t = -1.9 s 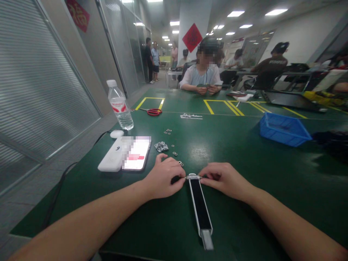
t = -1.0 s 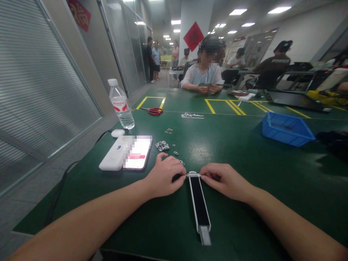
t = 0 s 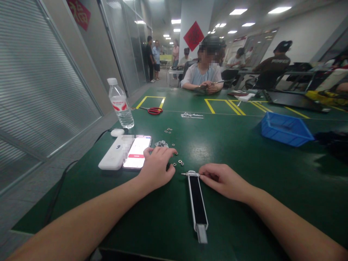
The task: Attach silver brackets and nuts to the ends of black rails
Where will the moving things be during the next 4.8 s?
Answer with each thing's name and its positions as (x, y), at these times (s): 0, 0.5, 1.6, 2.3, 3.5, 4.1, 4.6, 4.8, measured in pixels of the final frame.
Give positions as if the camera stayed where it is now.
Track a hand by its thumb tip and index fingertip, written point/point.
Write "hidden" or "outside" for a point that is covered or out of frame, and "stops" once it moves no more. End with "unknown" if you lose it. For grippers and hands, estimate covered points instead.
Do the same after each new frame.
small silver nut: (175, 165) (175, 165) (182, 171) (184, 173) stops
left hand: (170, 165)/(177, 157) (173, 165)/(175, 167) (177, 172)/(183, 174) (177, 174)/(183, 175) (179, 176)/(184, 175) (181, 176)/(187, 174) stops

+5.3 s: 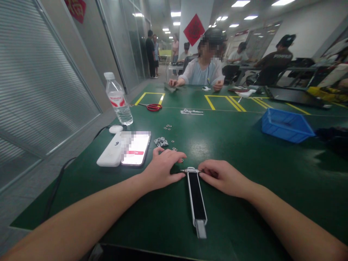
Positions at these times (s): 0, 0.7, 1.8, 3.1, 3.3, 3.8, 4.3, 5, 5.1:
left hand: (182, 174)/(185, 160) (182, 175)/(183, 153) (180, 164)/(187, 162) (181, 172)/(183, 171) (180, 172)/(182, 173) stops
right hand: (201, 175)/(199, 177) (201, 176)/(198, 175) (204, 172)/(199, 171) (205, 174)/(200, 168) (204, 174)/(199, 169) (203, 174)/(199, 169) (204, 174)/(197, 169) (202, 174)/(195, 165) (202, 174)/(195, 165)

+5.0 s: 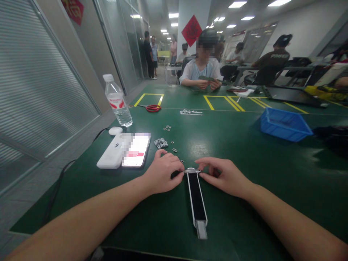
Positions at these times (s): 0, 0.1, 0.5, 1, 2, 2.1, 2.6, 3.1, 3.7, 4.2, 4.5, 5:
small silver nut: (174, 149) (174, 149) (174, 149) (174, 149) hidden hidden hidden hidden (180, 166) (181, 170) stops
left hand: (182, 173)/(182, 175) (182, 173)/(182, 175) (182, 173)/(182, 175) (182, 173)/(182, 175) (172, 161)/(177, 144) (172, 161)/(177, 143) (169, 160)/(177, 147) (170, 158)/(178, 153) (180, 166)/(183, 161) (181, 168)/(184, 166) (180, 169)/(186, 167) (177, 170)/(185, 168)
right hand: (202, 174)/(195, 165) (202, 174)/(195, 166) (201, 175)/(193, 165) (202, 174)/(200, 172) (200, 173)/(202, 176) stops

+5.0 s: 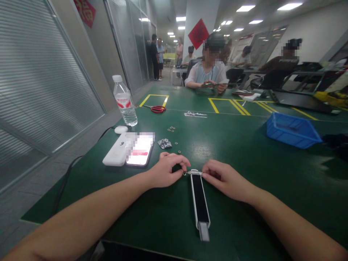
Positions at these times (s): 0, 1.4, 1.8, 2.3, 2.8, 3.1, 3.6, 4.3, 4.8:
left hand: (181, 171)/(189, 169) (182, 173)/(184, 174) (181, 173)/(183, 174) (181, 170)/(184, 171) (179, 171)/(184, 170) (182, 171)/(185, 171) (185, 174)/(185, 172) (186, 175)/(187, 173) (186, 177)/(188, 171)

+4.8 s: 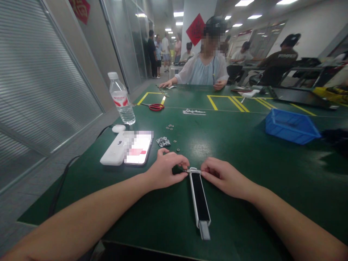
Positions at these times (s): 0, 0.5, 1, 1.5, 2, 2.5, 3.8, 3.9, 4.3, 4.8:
thin silver washer: (175, 141) (176, 144) (176, 147) (177, 151) (189, 166) (197, 174) (202, 171) stops
left hand: (185, 175)/(187, 169) (172, 158)/(179, 144) (175, 154)/(182, 141) (173, 154)/(180, 148) (190, 167)/(186, 156) (197, 174)/(192, 162) (184, 172)/(186, 174) stops
right hand: (202, 173)/(204, 177) (203, 173)/(203, 177) (202, 173)/(203, 177) (202, 173)/(203, 177) (201, 176)/(199, 171) (201, 176)/(198, 176) (205, 174)/(200, 174) stops

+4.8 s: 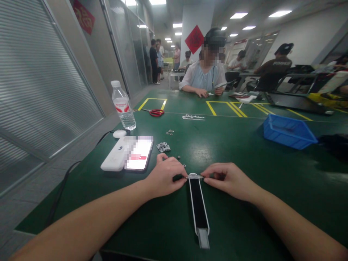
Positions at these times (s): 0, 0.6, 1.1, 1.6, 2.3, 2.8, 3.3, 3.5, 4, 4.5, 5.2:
left hand: (184, 179)/(185, 180) (184, 179)/(186, 180) (184, 178)/(186, 179) (184, 177)/(185, 178) (183, 177)/(186, 178) (182, 177)/(186, 178) (183, 180)/(186, 177) (177, 175)/(186, 167) (167, 157)/(170, 142) (160, 153)/(163, 138) (162, 155)/(166, 148)

